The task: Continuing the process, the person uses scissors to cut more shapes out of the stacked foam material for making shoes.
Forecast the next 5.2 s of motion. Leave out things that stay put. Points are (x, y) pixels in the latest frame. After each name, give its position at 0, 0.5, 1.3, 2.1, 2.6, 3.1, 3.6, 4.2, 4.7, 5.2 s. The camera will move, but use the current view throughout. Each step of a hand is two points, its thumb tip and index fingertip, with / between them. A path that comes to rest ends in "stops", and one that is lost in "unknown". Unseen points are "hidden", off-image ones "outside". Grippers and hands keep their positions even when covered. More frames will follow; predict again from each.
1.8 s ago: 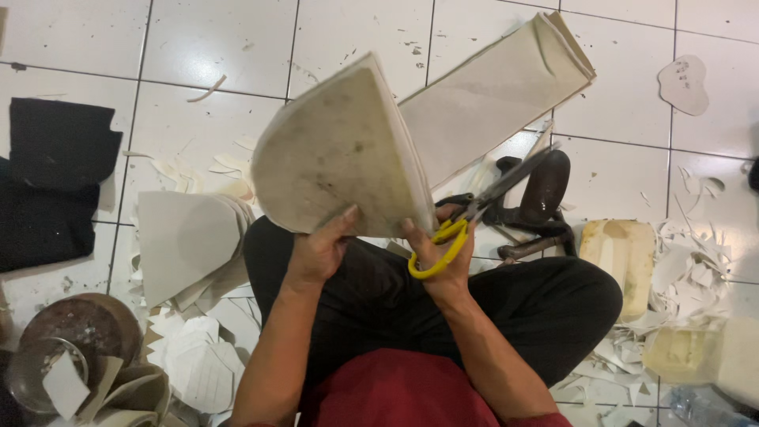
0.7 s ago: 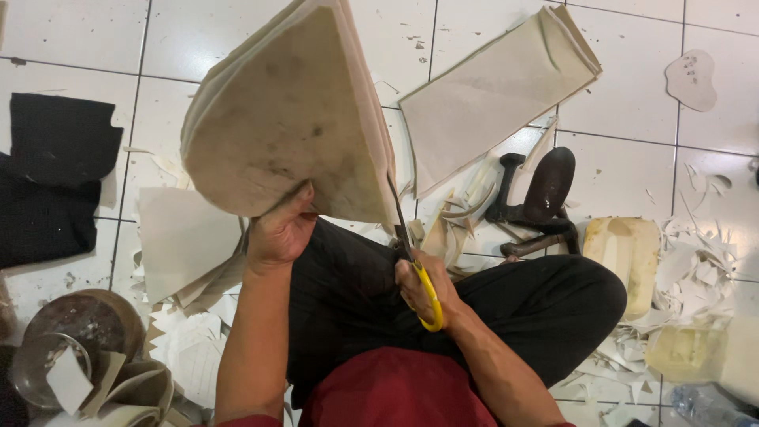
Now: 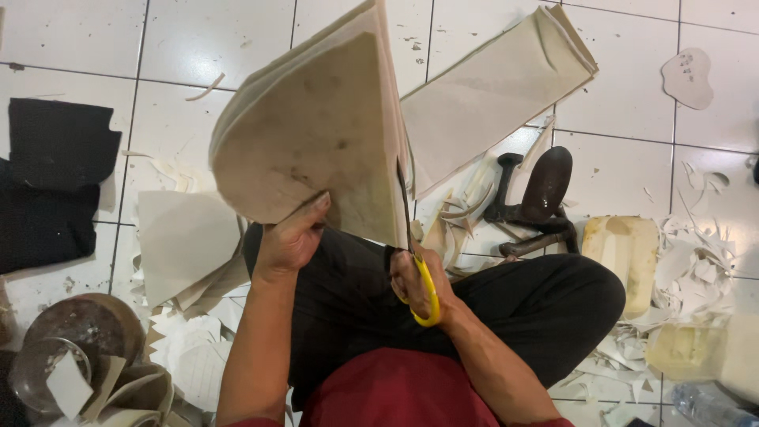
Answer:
yellow-handled scissors: (414, 251) (416, 244) (419, 231) (425, 244) (426, 246) (422, 249) (426, 242) (423, 243) (426, 245) (423, 250)
stained rounded pattern template: (311, 145) (324, 155) (344, 170) (344, 203) (350, 206) (349, 208) (352, 222) (352, 223) (353, 232) (350, 235)
rounded stack of foam pieces: (323, 130) (334, 141) (348, 152) (353, 188) (360, 190) (358, 192) (363, 208) (362, 211) (363, 222) (360, 225)
left hand: (319, 209)/(311, 174) (320, 216)/(313, 189) (333, 220)/(337, 197) (308, 204)/(288, 111) (342, 192)/(336, 164) (336, 193)/(332, 145) (346, 205)/(353, 166) (343, 197)/(353, 159) (354, 209)/(364, 168) (349, 207)/(361, 167)
right hand: (407, 256)/(395, 283) (411, 269)/(397, 263) (414, 257)/(400, 253) (404, 257)/(405, 263) (414, 265)/(417, 283) (411, 257)/(422, 284) (420, 257)/(413, 254) (420, 269)/(408, 275) (413, 253)/(412, 227) (421, 261)/(411, 248)

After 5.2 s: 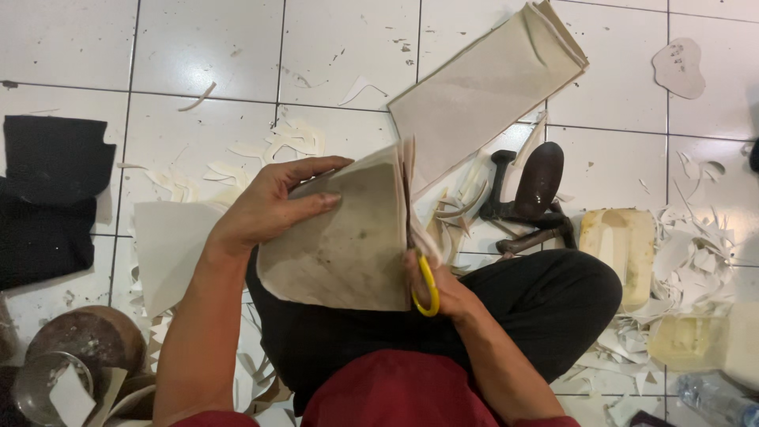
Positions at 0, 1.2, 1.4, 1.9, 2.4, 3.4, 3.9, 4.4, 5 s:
yellow-handled scissors: (417, 251) (439, 220) (435, 221) (416, 226) (423, 228) (509, 199) (497, 244) (622, 199) (609, 196)
stained rounded pattern template: (339, 240) (366, 239) (363, 246) (357, 254) (361, 262) (442, 211) (441, 255) (546, 193) (532, 197)
rounded stack of foam pieces: (347, 230) (359, 228) (356, 236) (349, 243) (322, 241) (186, 241) (183, 233) stops
bunch of foam scraps: (458, 208) (458, 208) (458, 208) (458, 208) (458, 208) (458, 208) (458, 208) (451, 226) (450, 253)
left hand: (337, 212)/(348, 172) (363, 239)/(363, 206) (359, 233)/(365, 209) (338, 220)/(363, 216) (320, 242)/(334, 233) (193, 281)/(207, 290) (375, 200)/(368, 180) (447, 235)/(422, 197) (449, 271)/(456, 255)
right hand: (415, 262)/(406, 250) (393, 244)/(426, 233) (393, 244)/(427, 233) (382, 249)/(411, 234) (396, 260)/(415, 241) (470, 220)/(498, 213) (465, 255)/(488, 228) (581, 199)/(595, 205) (562, 199)/(582, 202)

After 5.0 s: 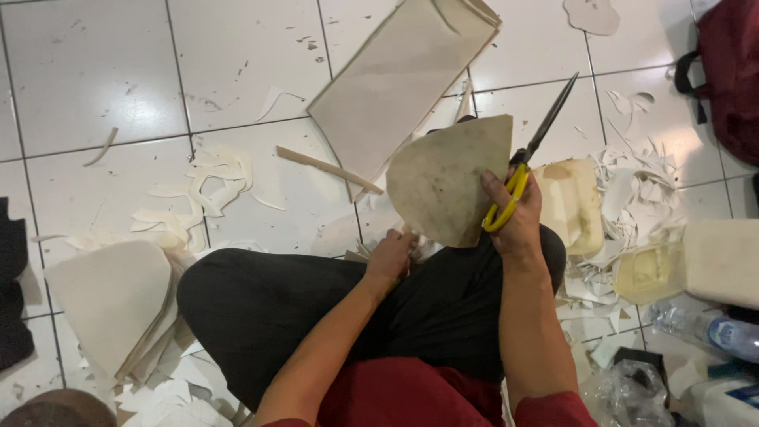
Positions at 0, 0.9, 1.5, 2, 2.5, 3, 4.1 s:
yellow-handled scissors: (522, 164) (462, 203) (390, 180) (419, 189) (429, 187) (424, 199) (414, 204)
stained rounded pattern template: (451, 180) (418, 230) (423, 283) (412, 229) (414, 234) (403, 242) (406, 254)
bunch of foam scraps: (403, 246) (496, 18) (574, 80) (618, 151) (655, 210) stops
tan foam offcut strips: (328, 170) (328, 170) (328, 170) (328, 170) (328, 170) (318, 165) (370, 42)
left hand: (408, 262)/(411, 245) (493, 35)/(500, 10) (607, 100)/(611, 84) (722, 193)/outside (391, 96)/(386, 79) (338, 152)/(315, 141) (413, 70)/(410, 65)
right hand: (478, 177)/(500, 175) (453, 219)/(455, 203) (414, 242)/(421, 228) (453, 186)/(501, 180) (432, 218)/(436, 205) (421, 229)/(432, 220) (427, 226)/(435, 227)

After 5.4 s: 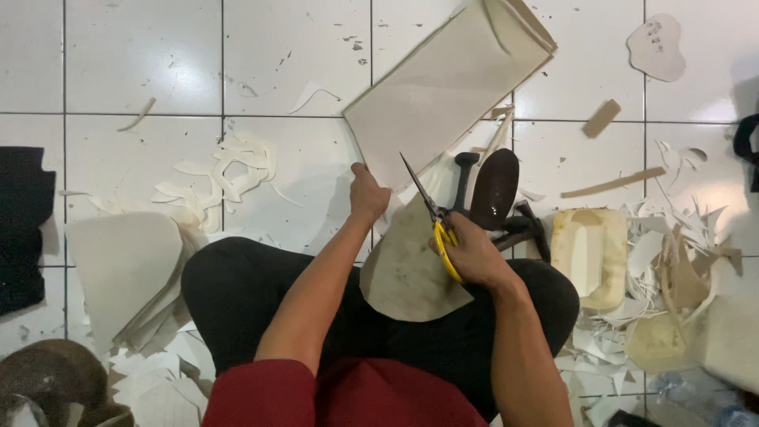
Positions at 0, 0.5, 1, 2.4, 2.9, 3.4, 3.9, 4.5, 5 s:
yellow-handled scissors: (438, 222) (439, 221) (440, 215) (399, 197) (362, 136) (362, 130) (360, 129) (363, 131) (344, 140)
stained rounded pattern template: (409, 270) (406, 267) (402, 254) (334, 231) (292, 146) (297, 148) (295, 149) (297, 151) (276, 152)
long stack of foam sheets: (448, 89) (411, 118) (364, 125) (340, 131) (344, 122) (351, 122) (351, 121) (354, 123) (334, 131)
left hand: (390, 197)/(367, 179) (316, 194)/(307, 165) (263, 191)/(248, 174) (322, 241)/(304, 218) (262, 181)/(252, 174) (266, 182)/(258, 175) (268, 186)/(255, 179) (270, 187)/(256, 191) (243, 185)/(229, 189)
right hand: (434, 254)/(445, 243) (434, 253)/(447, 245) (423, 245)/(439, 235) (373, 225)/(398, 218) (349, 166)/(365, 160) (353, 163)/(368, 153) (356, 166)/(367, 153) (359, 167)/(371, 153) (342, 174)/(355, 161)

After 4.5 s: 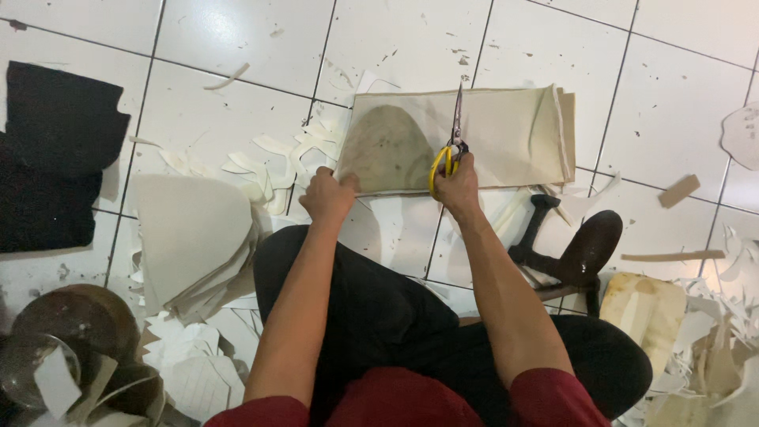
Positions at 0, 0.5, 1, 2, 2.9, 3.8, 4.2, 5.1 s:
yellow-handled scissors: (453, 147) (430, 151) (427, 151) (437, 146) (444, 182) (430, 225) (429, 220) (428, 203)
stained rounded pattern template: (384, 152) (365, 149) (357, 150) (359, 146) stops
long stack of foam sheets: (455, 140) (435, 144) (428, 146) (429, 144) (417, 141) (421, 143) stops
left hand: (352, 184)/(334, 183) (331, 177)/(312, 176) (381, 175)/(363, 180) (385, 179)/(372, 189) (368, 174)/(356, 185) (385, 175)/(373, 175) (387, 176)/(376, 178) (389, 177)/(377, 180)
right hand: (439, 181)/(455, 170) (420, 185)/(435, 174) (415, 182)/(431, 173) (424, 175)/(435, 170) (432, 202)/(443, 208) (431, 223)/(418, 250) (423, 226)/(420, 250) (418, 199)/(418, 232)

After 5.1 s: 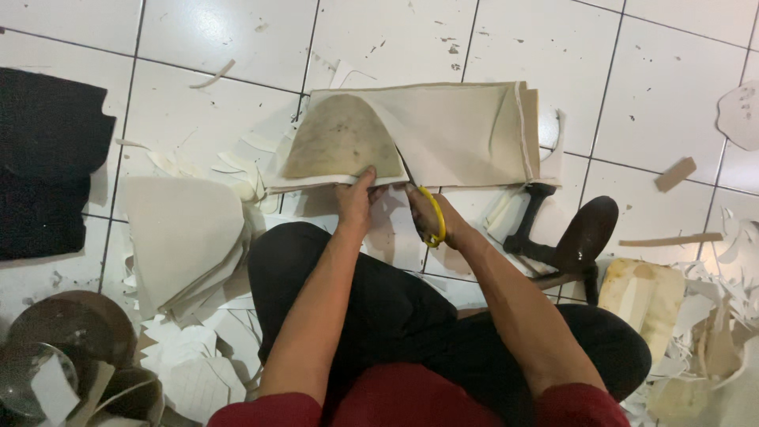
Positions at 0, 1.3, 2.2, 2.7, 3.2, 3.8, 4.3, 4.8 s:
yellow-handled scissors: (419, 196) (412, 167) (407, 147) (406, 136) (397, 142) (385, 182) (384, 157) (453, 175)
stained rounded pattern template: (342, 139) (336, 138) (335, 133) (332, 132) (314, 130) (287, 119) (291, 135) (335, 190)
long stack of foam sheets: (410, 135) (407, 131) (406, 127) (414, 124) (445, 130) stops
rough-cut stack of foam pieces: hidden hidden hidden hidden (319, 132) (298, 124) (301, 138) (338, 178)
left hand: (378, 171)/(367, 175) (374, 172)/(364, 170) (372, 176)/(355, 164) (368, 182)/(350, 164) (350, 184)/(332, 162) (309, 171)/(309, 159) (308, 190)/(307, 179) (343, 255)/(330, 214)
right hand: (408, 192)/(409, 225) (404, 168)/(408, 198) (399, 151)/(401, 186) (396, 140)/(395, 175) (389, 146)/(388, 181) (394, 177)/(369, 215) (382, 136)/(372, 178) (411, 207)/(422, 188)

